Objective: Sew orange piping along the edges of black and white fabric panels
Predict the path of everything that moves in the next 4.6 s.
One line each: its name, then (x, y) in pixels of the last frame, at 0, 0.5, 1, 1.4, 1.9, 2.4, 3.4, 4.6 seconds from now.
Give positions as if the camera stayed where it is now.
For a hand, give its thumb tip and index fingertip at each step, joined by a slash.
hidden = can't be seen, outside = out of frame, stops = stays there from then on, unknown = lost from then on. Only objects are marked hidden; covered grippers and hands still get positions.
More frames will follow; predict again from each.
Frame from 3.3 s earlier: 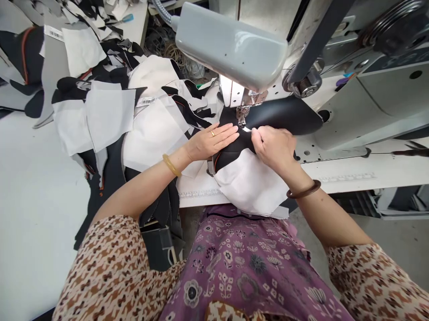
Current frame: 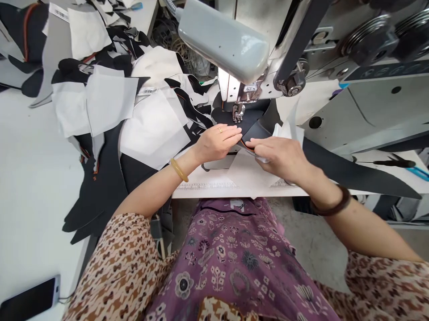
black and white fabric panel: (285, 138) (273, 151) (283, 137) (282, 127) (268, 156) (281, 125) (281, 143) (300, 130)
left hand: (234, 140)/(241, 138) (242, 131)/(238, 133) (238, 137)/(239, 138) (234, 136)/(241, 134) (242, 131)/(233, 132) (235, 135)/(241, 134) (243, 133)/(238, 136) (237, 136)/(243, 133)
right hand: (256, 150)/(255, 155) (270, 138)/(278, 138) (256, 149)/(254, 155) (257, 145)/(254, 153) (260, 136)/(258, 137) (252, 142)/(249, 149) (268, 161)/(263, 152) (266, 145)/(259, 153)

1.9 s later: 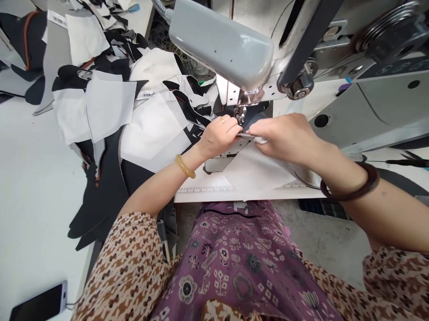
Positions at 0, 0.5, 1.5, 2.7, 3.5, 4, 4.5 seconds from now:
black and white fabric panel: (271, 160) (285, 128) (286, 146) (306, 133) (294, 164) (305, 143) (303, 133)
left hand: (244, 135)/(235, 135) (236, 138)/(243, 137) (244, 136)/(239, 139) (238, 140)/(245, 136) (240, 134)/(239, 130) (236, 141)/(242, 140) (234, 131)/(241, 128)
right hand: (263, 139)/(261, 140) (255, 146)/(252, 153) (272, 165)/(266, 155) (270, 148)/(262, 157) (272, 131)/(266, 134) (252, 151)/(250, 158) (254, 139)/(252, 147)

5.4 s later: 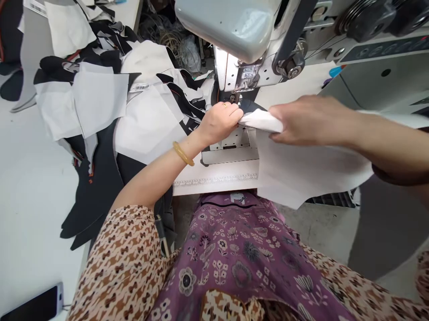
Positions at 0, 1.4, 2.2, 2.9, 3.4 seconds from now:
black and white fabric panel: (295, 156) (304, 130) (283, 152) (294, 138) (294, 145)
left hand: (241, 117)/(235, 122) (232, 129)/(240, 127) (241, 117)/(234, 121) (240, 122)/(230, 127) (234, 123)/(238, 123)
right hand: (273, 139)/(280, 128) (262, 143)/(255, 151) (260, 121)/(256, 128) (245, 132)/(240, 139) (249, 134)/(245, 143)

